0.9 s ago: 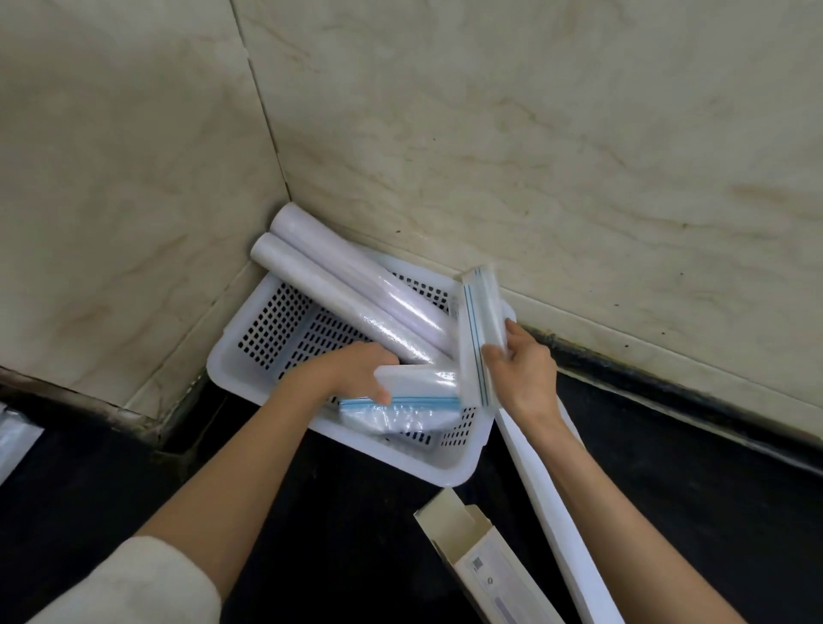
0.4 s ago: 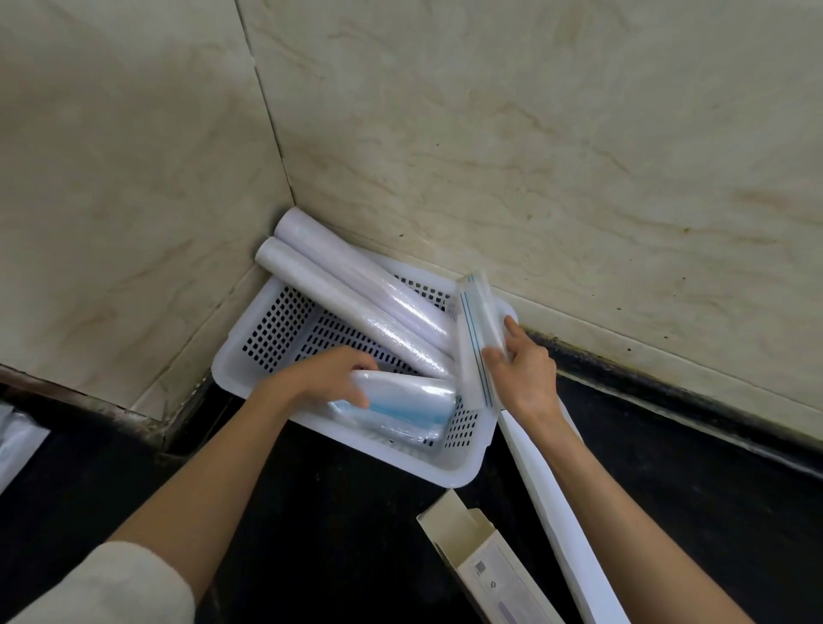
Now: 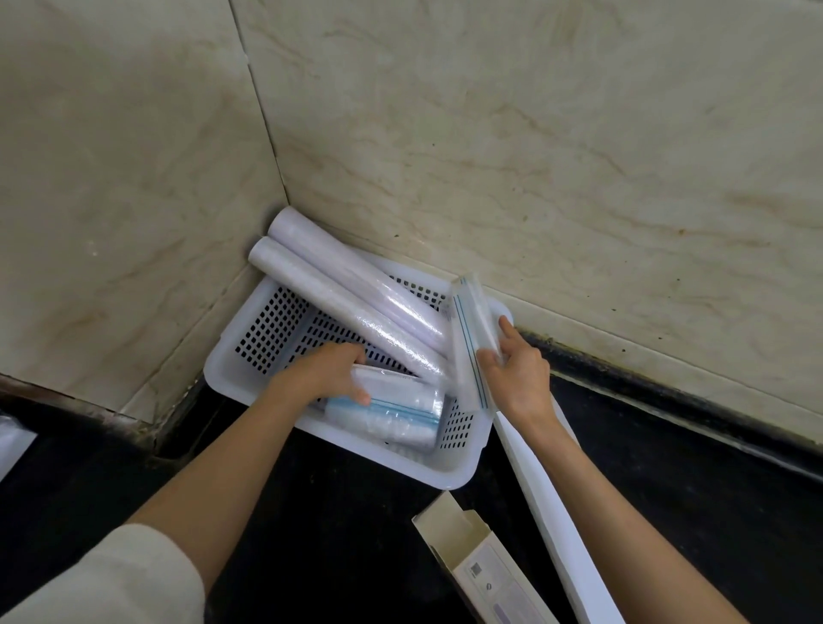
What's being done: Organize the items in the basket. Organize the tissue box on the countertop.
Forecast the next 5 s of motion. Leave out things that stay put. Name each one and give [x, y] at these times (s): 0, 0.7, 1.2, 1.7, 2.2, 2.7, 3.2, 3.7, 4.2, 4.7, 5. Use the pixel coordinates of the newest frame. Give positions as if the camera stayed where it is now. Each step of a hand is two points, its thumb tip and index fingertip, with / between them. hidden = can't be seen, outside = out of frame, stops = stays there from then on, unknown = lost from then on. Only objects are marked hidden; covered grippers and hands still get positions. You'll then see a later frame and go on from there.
zip bag bundle with bright blue seal: [386, 405] [383, 412] [358, 424] hidden hidden hidden hidden hidden hidden hidden hidden
zip bag bundle with thin teal lines: [472, 345] [407, 366] [376, 389] [375, 390] [388, 386] stops
soft white tissue pack: [12, 445] [12, 445] [12, 445] [12, 445] [12, 445] [12, 445] [10, 469] outside outside outside outside
left hand: [369, 405]/[365, 374] [349, 388]/[357, 363] [314, 436]/[311, 419] [322, 435]/[316, 402] [18, 561]/[6, 482] outside outside outside outside outside outside
right hand: [487, 351]/[485, 362] [426, 366]/[436, 384] [407, 404]/[393, 370] [392, 409]/[391, 375] [107, 543]/[102, 446] outside/[30, 446] outside/[7, 467] outside outside outside outside/[2, 452]

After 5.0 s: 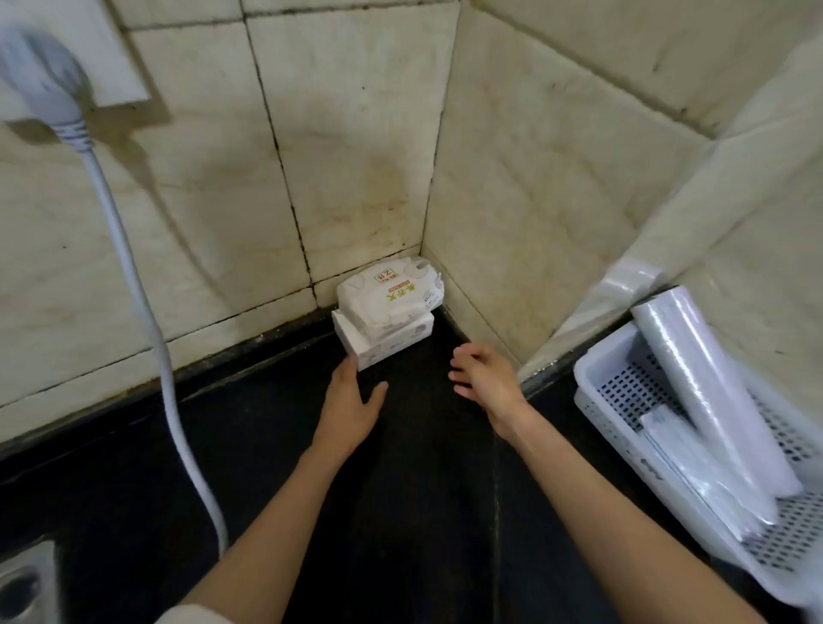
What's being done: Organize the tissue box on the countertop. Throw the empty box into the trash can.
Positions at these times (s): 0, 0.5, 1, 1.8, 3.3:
left hand: [385, 382]/[355, 348] [656, 608]/[673, 551] outside unknown
right hand: [455, 349]/[455, 348] outside/[783, 608] outside unknown

